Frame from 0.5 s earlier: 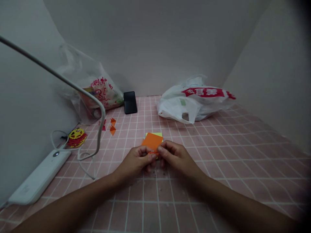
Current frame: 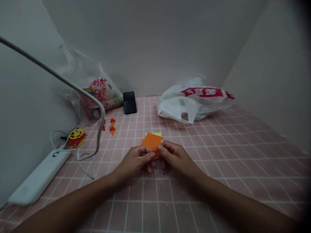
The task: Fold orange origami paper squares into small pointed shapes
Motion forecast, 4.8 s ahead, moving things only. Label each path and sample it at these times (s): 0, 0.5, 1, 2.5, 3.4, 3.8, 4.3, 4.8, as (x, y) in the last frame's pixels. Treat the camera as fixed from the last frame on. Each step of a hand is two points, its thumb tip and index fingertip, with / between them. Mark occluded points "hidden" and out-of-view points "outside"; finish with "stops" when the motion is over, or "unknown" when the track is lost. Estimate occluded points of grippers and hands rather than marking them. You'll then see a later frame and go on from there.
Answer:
small folded orange origami paper: (156, 154) (155, 154) (156, 154) (155, 152) (156, 149) (153, 153) (153, 148) (154, 153)
left hand: (158, 153)/(153, 158) (156, 149)/(152, 158) (159, 153)/(153, 160) (157, 152)/(151, 158) (152, 149)/(148, 154) (150, 144)/(151, 153) (155, 151)/(149, 155) (154, 153)/(150, 159)
right hand: (157, 147)/(159, 156) (156, 147)/(159, 155) (156, 149)/(159, 156) (155, 148)/(158, 153) (160, 142)/(162, 151) (157, 146)/(160, 155) (153, 150)/(158, 155) (152, 154)/(157, 161)

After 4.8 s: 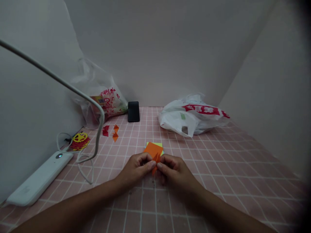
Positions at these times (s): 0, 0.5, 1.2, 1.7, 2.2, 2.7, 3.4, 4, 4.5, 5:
left hand: (157, 163)/(151, 168) (154, 158)/(152, 163) (155, 161)/(151, 157) (156, 161)/(151, 158) (156, 162)/(151, 159) (159, 166)/(156, 162) (155, 163)/(155, 157) (153, 165)/(158, 158) (154, 166)/(159, 158) (153, 164)/(156, 161)
right hand: (154, 163)/(158, 171) (157, 159)/(158, 166) (157, 163)/(157, 164) (159, 164)/(158, 165) (159, 163)/(158, 165) (159, 165)/(159, 169) (160, 164)/(158, 167) (161, 165)/(158, 171) stops

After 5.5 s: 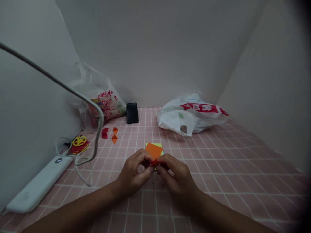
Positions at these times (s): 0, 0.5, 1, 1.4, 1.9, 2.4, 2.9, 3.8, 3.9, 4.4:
small folded orange origami paper: (155, 162) (155, 164) (155, 170) (155, 171) (154, 171) (156, 163) stops
left hand: (153, 165)/(153, 166) (158, 170)/(154, 168) (157, 164)/(152, 170) (157, 164)/(153, 169) (157, 165)/(154, 172) (157, 163)/(153, 168) (152, 157)/(151, 166) (152, 161)/(154, 160) (153, 161)/(154, 160) (154, 163)/(153, 166)
right hand: (158, 167)/(154, 168) (158, 164)/(158, 171) (153, 161)/(157, 165) (154, 162)/(158, 169) (155, 160)/(159, 167) (160, 154)/(161, 163) (158, 159)/(159, 159) (159, 157)/(161, 164) (159, 156)/(160, 163) (158, 160)/(160, 162)

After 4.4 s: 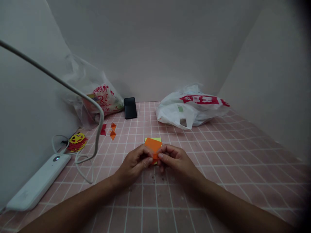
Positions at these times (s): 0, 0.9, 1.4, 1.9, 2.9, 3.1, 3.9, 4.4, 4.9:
small folded orange origami paper: (155, 156) (154, 166) stops
right hand: (157, 154)/(159, 157) (155, 159)/(158, 164) (155, 160)/(157, 165) (155, 161)/(157, 166) stops

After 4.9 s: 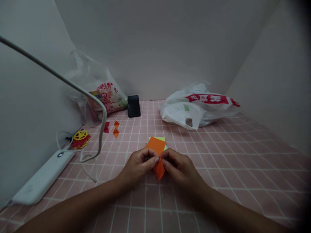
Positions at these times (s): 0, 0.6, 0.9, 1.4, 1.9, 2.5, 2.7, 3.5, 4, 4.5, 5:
small folded orange origami paper: (159, 168) (160, 164) (160, 163) (162, 162) (162, 162) (158, 167) stops
right hand: (162, 161)/(161, 167) (163, 157)/(164, 162) (162, 156)/(164, 160) (163, 156)/(165, 160) (163, 159)/(161, 155) (164, 162)/(161, 162) (165, 163)/(159, 164) (161, 162)/(161, 167) stops

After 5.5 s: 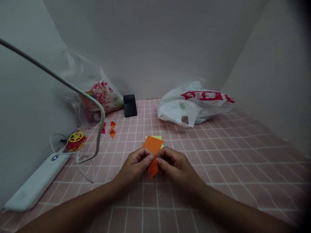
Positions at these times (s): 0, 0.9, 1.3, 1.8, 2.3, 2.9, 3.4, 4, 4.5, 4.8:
left hand: (154, 155)/(152, 162) (156, 158)/(151, 162) (157, 161)/(153, 163) (155, 156)/(152, 163) (155, 158)/(152, 163) (158, 161)/(154, 164) (157, 165)/(153, 167) (157, 167)/(151, 167) (156, 165)/(152, 165) (155, 158)/(150, 160)

